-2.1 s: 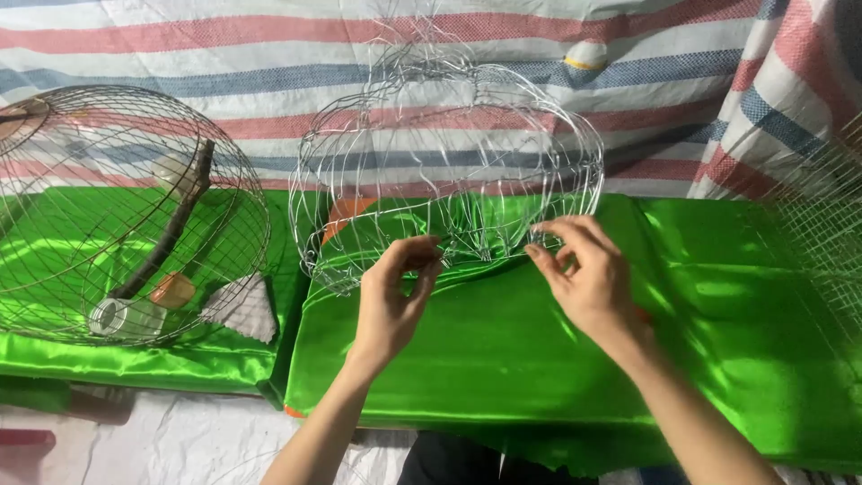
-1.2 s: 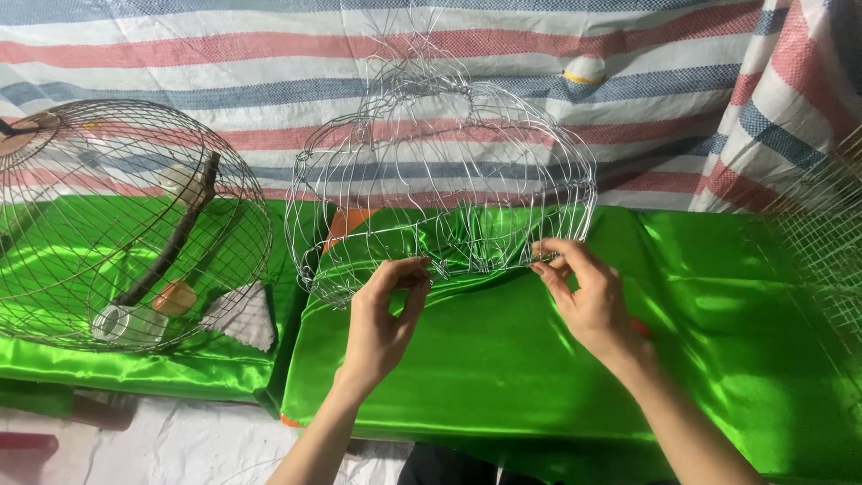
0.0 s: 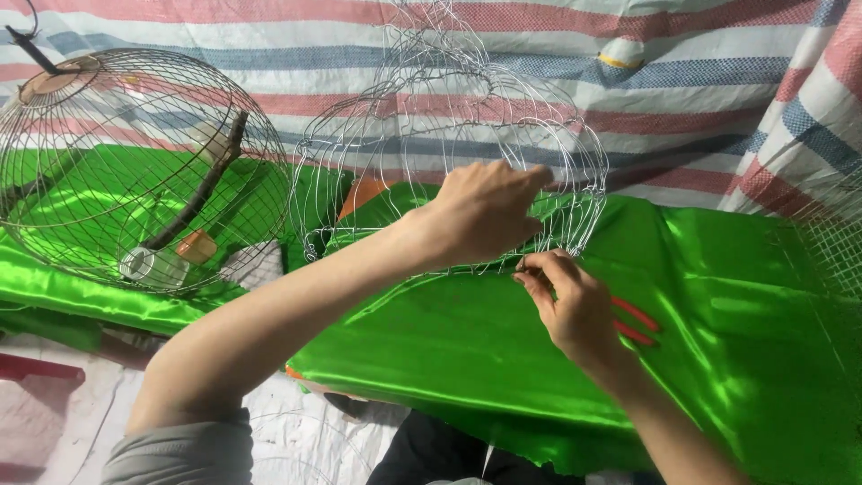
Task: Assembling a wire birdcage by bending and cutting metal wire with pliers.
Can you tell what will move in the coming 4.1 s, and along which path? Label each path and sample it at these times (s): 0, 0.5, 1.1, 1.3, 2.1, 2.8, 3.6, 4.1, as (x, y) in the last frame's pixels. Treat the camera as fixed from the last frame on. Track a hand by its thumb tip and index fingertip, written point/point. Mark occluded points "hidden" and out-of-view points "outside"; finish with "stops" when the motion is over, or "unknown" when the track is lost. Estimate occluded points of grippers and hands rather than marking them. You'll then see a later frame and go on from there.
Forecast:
red-handled pliers: (622, 315) (622, 315) (622, 315) (622, 315) (622, 315) (622, 315) (598, 302) (600, 300)
left hand: (529, 222)/(537, 185) (520, 203)/(530, 191) (504, 190)/(529, 201) (509, 192)/(530, 200) (486, 216)/(530, 187) (490, 216)/(537, 180) (506, 221)/(539, 194) (521, 227)/(524, 206)
right hand: (520, 275)/(522, 265) (519, 280)/(524, 270) (537, 297)/(547, 275) (494, 319)/(493, 302) (487, 288)/(476, 279) (488, 282)/(479, 269) (615, 336)/(633, 323) (618, 333)/(633, 316)

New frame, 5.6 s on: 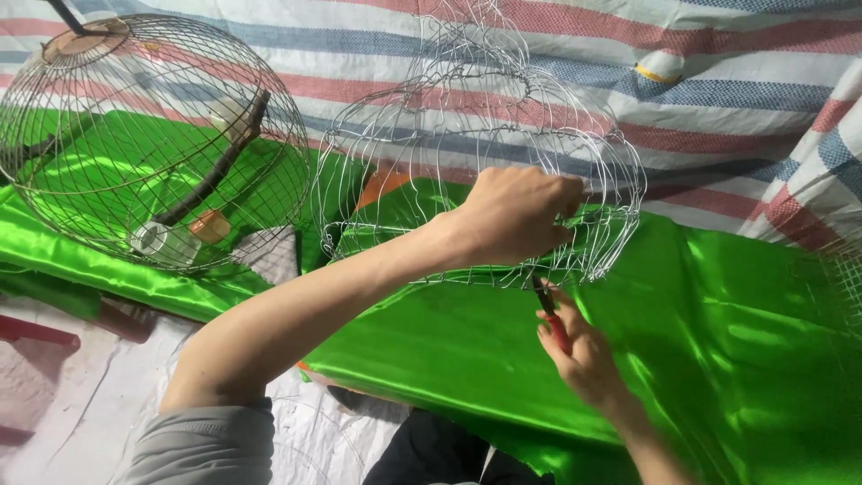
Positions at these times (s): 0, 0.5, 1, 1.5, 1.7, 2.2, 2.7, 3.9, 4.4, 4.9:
red-handled pliers: (552, 317) (526, 294) (516, 298) (514, 290) (515, 288) (515, 290) (517, 291) (521, 292) stops
left hand: (570, 229)/(562, 214) (540, 215)/(554, 204) (538, 218)/(555, 205) (537, 221)/(554, 207) (531, 228)/(560, 206) (524, 228)/(560, 205) (521, 231)/(563, 205) (524, 227)/(569, 203) (525, 228)/(572, 201) (528, 229)/(573, 197)
right hand: (542, 332)/(544, 294) (518, 312)/(521, 263) (508, 322)/(511, 262) (512, 300)/(518, 251) (512, 296)/(520, 247) (514, 296)/(525, 249) (513, 299)/(529, 251) (519, 298)/(523, 264) (520, 299)/(523, 268) (521, 307)/(521, 285)

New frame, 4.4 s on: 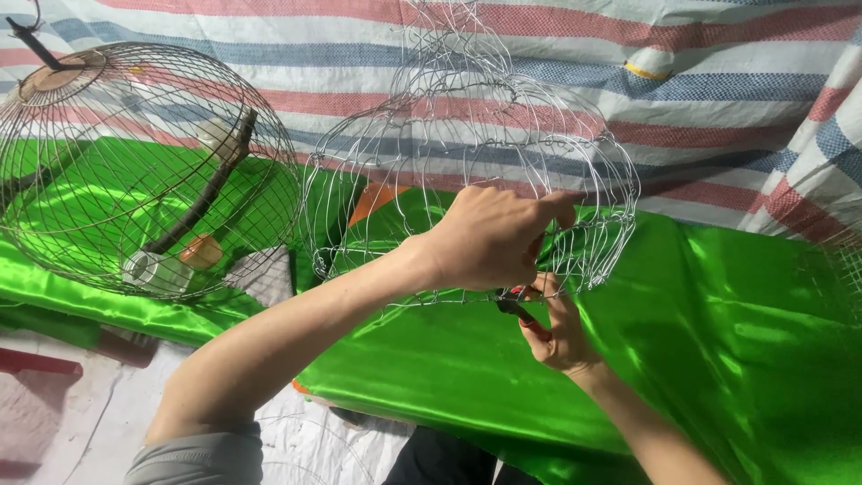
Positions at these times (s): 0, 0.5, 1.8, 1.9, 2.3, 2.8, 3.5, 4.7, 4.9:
left hand: (516, 249)/(563, 218) (519, 249)/(565, 213) (516, 242)/(554, 219) (516, 240)/(555, 220) (514, 245)/(552, 221) (509, 237)/(556, 204) (479, 279)/(482, 268) (481, 284)/(474, 285) (480, 288)/(474, 284)
right hand: (518, 313)/(520, 281) (520, 321)/(519, 298) (514, 323)/(516, 287) (510, 323)/(511, 284) (505, 322)/(504, 283) (506, 324)/(502, 292) (521, 313)/(521, 299) (507, 301)/(511, 261) (502, 299)/(510, 262)

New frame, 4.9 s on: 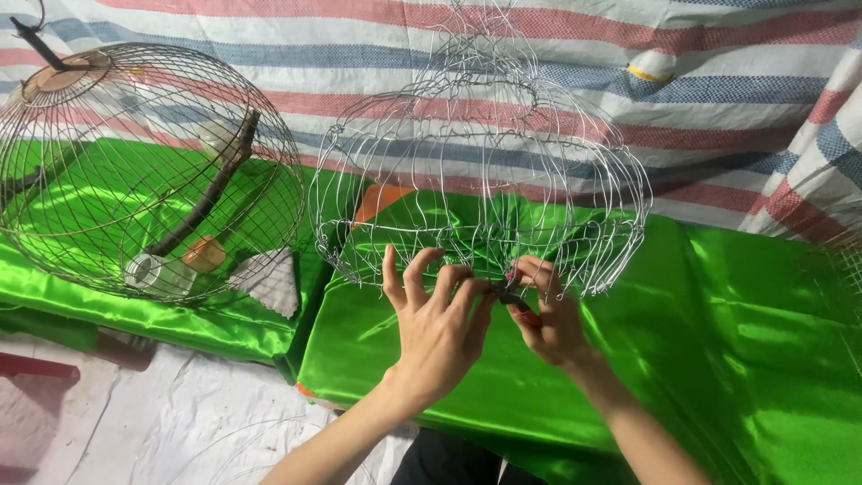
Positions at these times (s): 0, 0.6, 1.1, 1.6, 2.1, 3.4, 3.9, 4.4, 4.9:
red-handled pliers: (519, 300) (516, 297) (523, 299) (525, 300) (524, 301) (526, 309) (528, 311) (528, 325) (530, 324)
right hand: (511, 302)/(519, 265) (513, 298)/(519, 259) (520, 304)/(530, 264) (524, 309)/(531, 271) (522, 308)/(527, 276) (522, 317)/(526, 299) (522, 324)/(518, 308) (522, 332)/(516, 298) (533, 328)/(529, 294)

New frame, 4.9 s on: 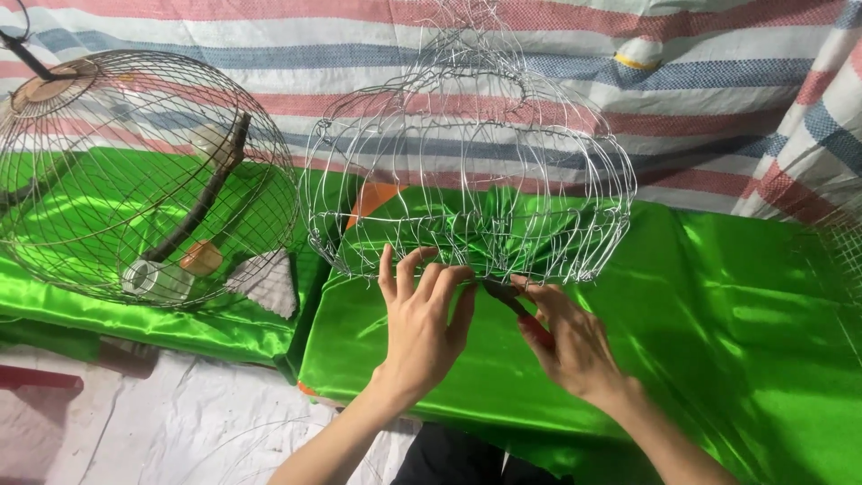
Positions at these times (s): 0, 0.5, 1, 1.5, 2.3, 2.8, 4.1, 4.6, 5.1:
silver wire birdcage frame: (469, 168) (467, 174) (471, 180) (457, 178) (486, 188) (527, 192) (543, 189) (537, 176) (507, 172)
red-handled pliers: (523, 313) (627, 321) (639, 326) (644, 333) stops
left hand: (473, 286)/(470, 276) (455, 285)/(468, 269) (449, 305)/(471, 278) (446, 325)/(469, 274) (307, 245)/(288, 218) (367, 169)/(382, 156) (386, 200)/(397, 181) (366, 188)/(369, 167) (371, 198)/(379, 178)
right hand: (527, 317)/(522, 284) (641, 350)/(636, 312) (647, 361)/(659, 312) (569, 192)/(573, 167) (633, 213)/(618, 198) (690, 234)/(682, 196) (663, 142)/(662, 136) (680, 138)/(670, 116) (640, 148)/(629, 119)

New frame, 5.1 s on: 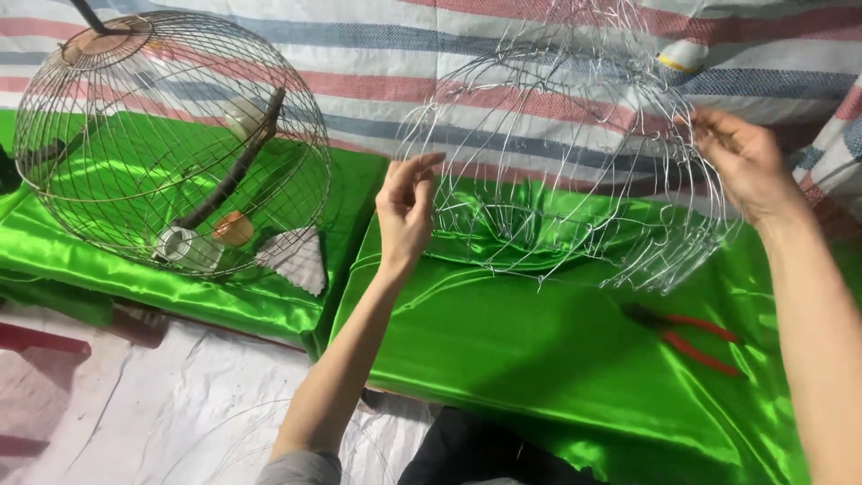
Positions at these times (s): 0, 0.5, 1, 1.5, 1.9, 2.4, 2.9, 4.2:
silver wire birdcage frame: (566, 159) (557, 153) (583, 145) (585, 142) (583, 145) (578, 141) (566, 142) (542, 250)
left hand: (427, 175)/(439, 156) (449, 163)/(455, 143) (417, 221)/(407, 179) (453, 218)/(455, 208) (445, 234)/(436, 228) (536, 251)/(554, 231) (530, 248)/(541, 240) (419, 232)/(425, 209)
right hand: (700, 145)/(691, 115) (601, 112)/(604, 92) (675, 106)/(656, 89) (692, 118)/(670, 97) (692, 123)/(669, 101) (671, 121)/(653, 107) (640, 112)/(636, 99) (662, 238)/(656, 221)

